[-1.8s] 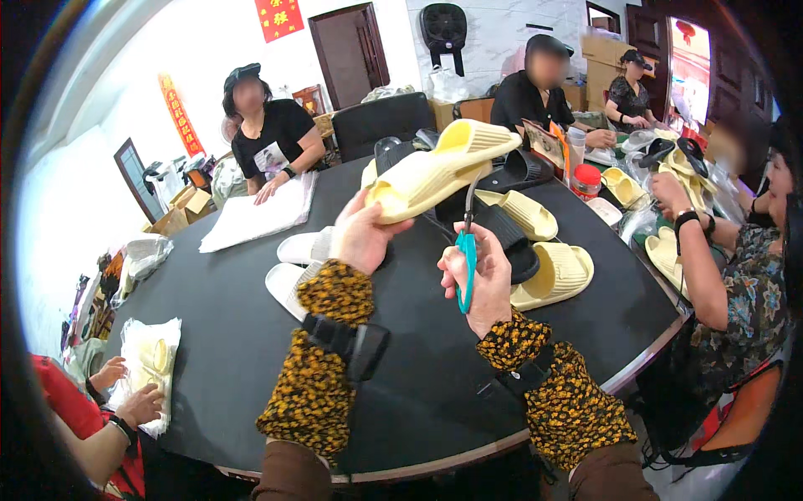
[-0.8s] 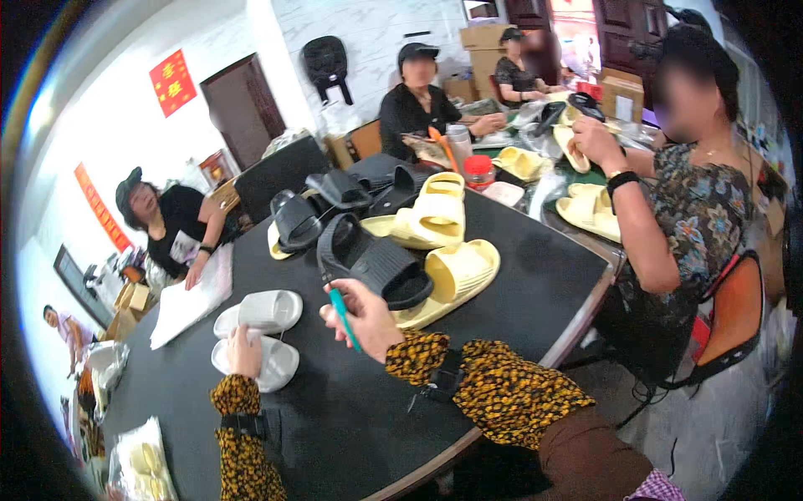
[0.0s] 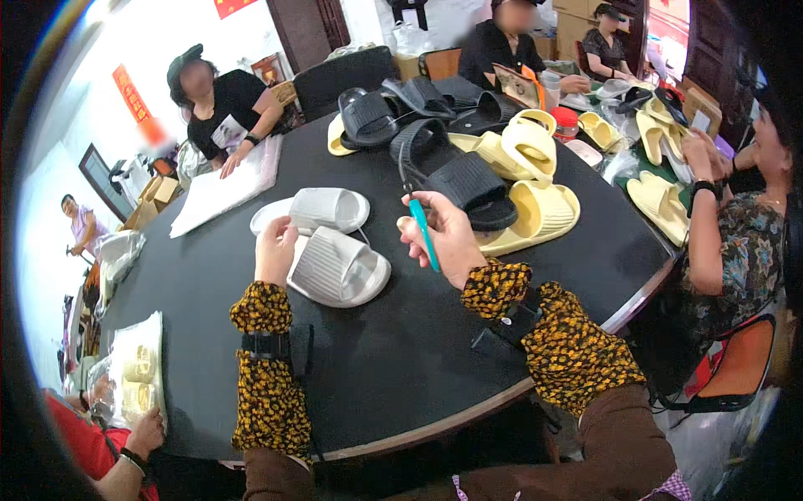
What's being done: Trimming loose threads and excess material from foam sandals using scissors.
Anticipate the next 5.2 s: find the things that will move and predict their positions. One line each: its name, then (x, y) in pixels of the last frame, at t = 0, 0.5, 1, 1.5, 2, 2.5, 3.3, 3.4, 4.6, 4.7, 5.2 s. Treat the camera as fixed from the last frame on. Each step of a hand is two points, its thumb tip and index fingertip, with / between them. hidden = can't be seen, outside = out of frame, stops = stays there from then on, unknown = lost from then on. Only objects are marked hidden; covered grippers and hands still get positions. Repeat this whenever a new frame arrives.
teal-handled scissors: (417, 213) (417, 214) (416, 216) (410, 217) (413, 219) (414, 219) (443, 257) hidden hidden hidden (437, 222)
white foam sandal: (331, 266) (329, 268) (314, 268) (343, 321) (327, 328) stops
white foam sandal: (314, 212) (314, 212) (340, 218) (348, 251) (264, 283) stops
left hand: (293, 227)/(290, 221) (301, 217)/(304, 204) (292, 206)/(297, 189) (295, 210)/(303, 196) (317, 226)/(316, 214) (281, 224)/(249, 161) (171, 466)/(154, 179) (200, 441)/(179, 198) (328, 374)/(324, 266) (347, 385)/(351, 283) outside
right hand: (401, 222)/(406, 203) (402, 224)/(410, 207) (402, 228)/(405, 212) (400, 230)/(402, 214) (402, 232)/(405, 215) (405, 235)/(408, 217) (410, 230)/(410, 211) (410, 233)/(410, 216) (411, 231)/(413, 215) (416, 228)/(416, 210) (424, 230)/(422, 214)

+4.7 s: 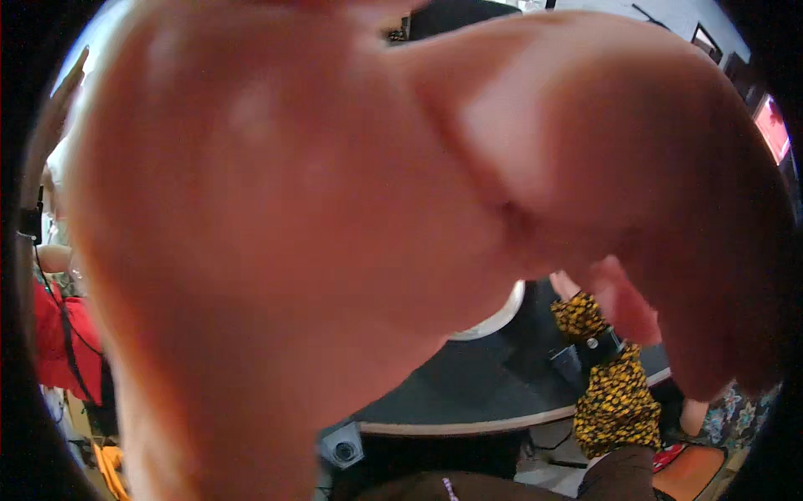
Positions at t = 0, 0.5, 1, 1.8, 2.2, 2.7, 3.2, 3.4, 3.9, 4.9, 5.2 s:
teal-handled scissors: hidden (546, 208) (544, 205) (543, 203) (545, 209) (549, 203) (533, 163) hidden hidden (529, 202) (518, 194)
right hand: (529, 205)/(530, 186) (531, 211)/(531, 191) (532, 204)/(533, 189) (533, 204)/(534, 187) (533, 208)/(534, 190) (535, 202)/(536, 185) (606, 210)/(641, 216) (639, 241)/(683, 264) (438, 194)/(351, 171) (514, 212)/(516, 190) (509, 205)/(512, 186)

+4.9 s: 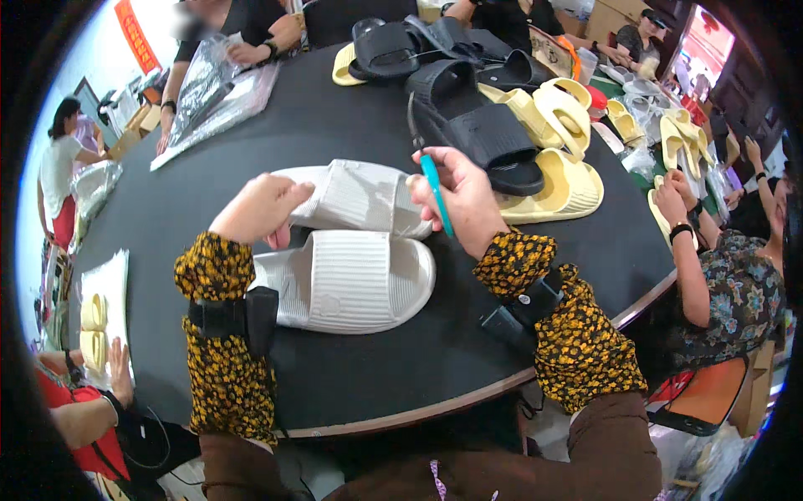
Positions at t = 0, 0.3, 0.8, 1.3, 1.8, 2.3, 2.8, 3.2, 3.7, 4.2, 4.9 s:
teal-handled scissors: (428, 165) (416, 161) (416, 170) (392, 205) (391, 208) (398, 189) (404, 180) (408, 170) (412, 162) (415, 156) (418, 154)
white foam sandal: (341, 282) (341, 282) (306, 221) (290, 192) (305, 199) (308, 208) (322, 223) stops
white foam sandal: (351, 198) (351, 198) (269, 178) (245, 156) (256, 153) (264, 148) (294, 140) (297, 136) stops
left hand: (307, 187)/(295, 216) (321, 209)/(328, 212) (282, 191)/(275, 175) (262, 183)/(245, 155) (281, 193)/(258, 159) (293, 201)/(274, 159) (316, 217)/(304, 167) (321, 223)/(312, 168) (322, 224)/(314, 166) (321, 225)/(315, 169) (319, 224)/(318, 174)
right hand: (411, 180)/(415, 158) (404, 175)/(411, 156) (401, 191)/(408, 166) (392, 232)/(390, 195) (394, 227)/(392, 195) (393, 209)/(397, 172) (401, 195)/(408, 160) (400, 191)/(411, 151) (404, 179)/(413, 144) (407, 174)/(419, 137) (408, 174)/(418, 137)

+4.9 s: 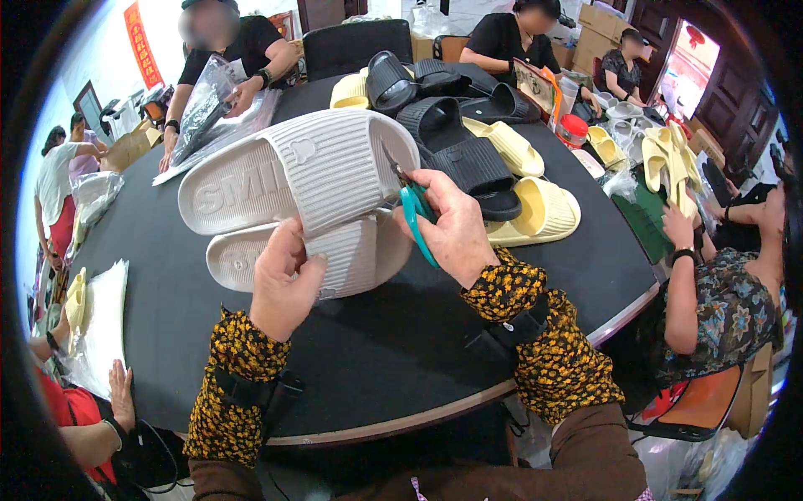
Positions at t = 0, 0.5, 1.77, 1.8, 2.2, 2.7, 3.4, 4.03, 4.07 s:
teal-handled scissors: (409, 195) (416, 193) (445, 186) (446, 186) (445, 189) (440, 188) (449, 176) (401, 221) (387, 223)
white foam sandal: (321, 256) (321, 250) (351, 305) stops
white foam sandal: (299, 170) (280, 179) (345, 220) (346, 220) (348, 221) (351, 218) (350, 217) (343, 230) (332, 233)
left hand: (318, 259)/(317, 213) (297, 241)/(284, 199) (296, 241)/(297, 243) (300, 243)/(298, 248) (319, 269)/(309, 266) (312, 264)/(305, 265) (277, 229)/(279, 233) (288, 224)/(287, 232) (279, 227)/(277, 236)
right hand: (400, 214)/(410, 179) (404, 209)/(414, 181) (430, 196)/(437, 182) (430, 196)/(437, 183) (429, 198)/(440, 184) (432, 200)/(446, 175) (437, 182)/(456, 165) (401, 231)/(402, 196) (385, 237)/(388, 200)

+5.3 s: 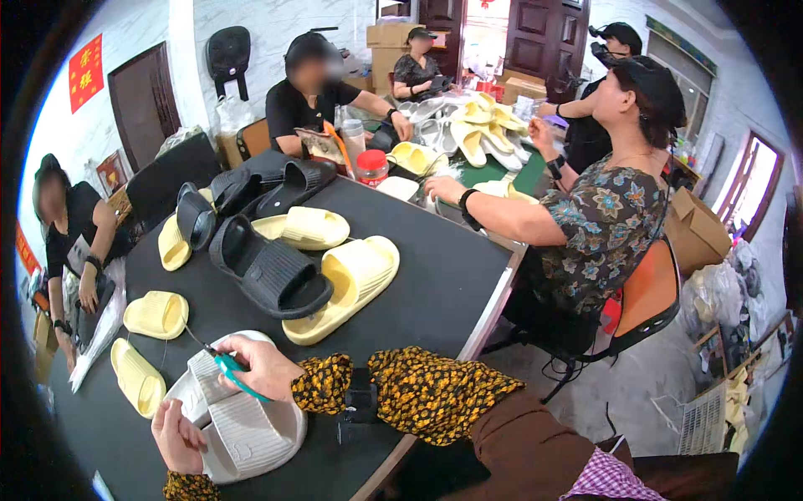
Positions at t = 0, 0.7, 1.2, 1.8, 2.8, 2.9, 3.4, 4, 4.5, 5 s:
teal-handled scissors: (226, 363) (245, 359) (239, 354) (239, 357) (235, 375) (236, 378) (238, 394) stops
left hand: (170, 401)/(176, 405) (183, 397)/(189, 402) (184, 396)/(189, 402) (181, 395)/(188, 400) (186, 437)/(182, 422) (182, 439)/(178, 425) (176, 442)/(172, 424) (179, 445)/(172, 426) (195, 454)/(190, 436) (196, 442)/(198, 432)
right hand: (222, 379)/(216, 350) (237, 375)/(228, 342) (237, 376)/(234, 353) (239, 378)/(232, 352) (239, 399)/(227, 371) (240, 403)/(226, 377) (254, 411)/(229, 382) (260, 395)/(226, 371) stops

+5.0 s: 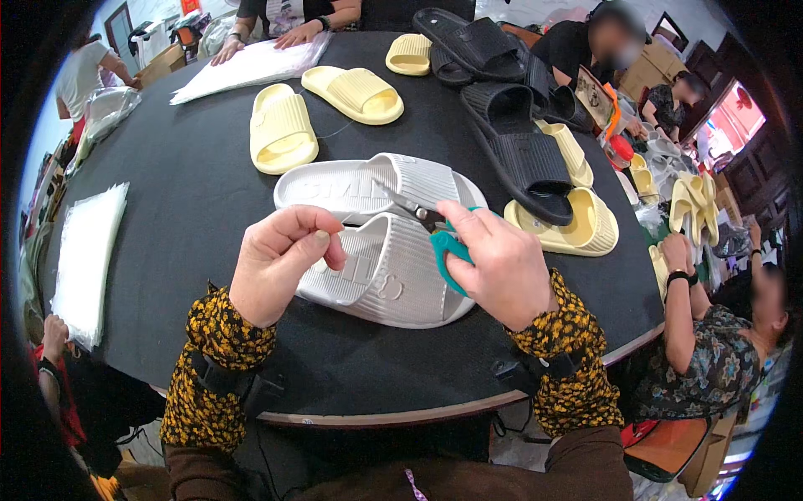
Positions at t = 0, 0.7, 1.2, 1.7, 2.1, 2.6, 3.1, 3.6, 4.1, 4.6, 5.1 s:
teal-handled scissors: (434, 225) (448, 215) (449, 209) (455, 210) (448, 211) (455, 217) (457, 212) (455, 213) (456, 215) (465, 208) (480, 214)
white foam sandal: (383, 272) (383, 272) (383, 272) (383, 272) (383, 272) (383, 272) (383, 272) (383, 272) (387, 271) (368, 246) (377, 248)
white foam sandal: (378, 187) (378, 187) (378, 187) (378, 187) (378, 187) (378, 187) (378, 187) (378, 187) (372, 187) (350, 161) (364, 169)
left hand: (324, 238)/(340, 231) (217, 281)/(230, 273) (263, 439)/(274, 439) (238, 402)/(234, 400) (263, 383)/(255, 374) (288, 417)/(275, 398) (356, 478)/(376, 442) (371, 225)/(363, 195) (422, 220)/(421, 219) (397, 206)/(397, 177) (421, 202)/(410, 182)
right hand: (449, 252)/(448, 204) (456, 236)/(457, 199) (454, 231)/(457, 197) (457, 229)/(460, 195) (449, 230)/(453, 195) (461, 229)/(462, 196) (458, 227)/(459, 193) (457, 228)/(459, 192) (460, 231)/(463, 194) (457, 226)/(468, 190) (470, 222)/(477, 184)

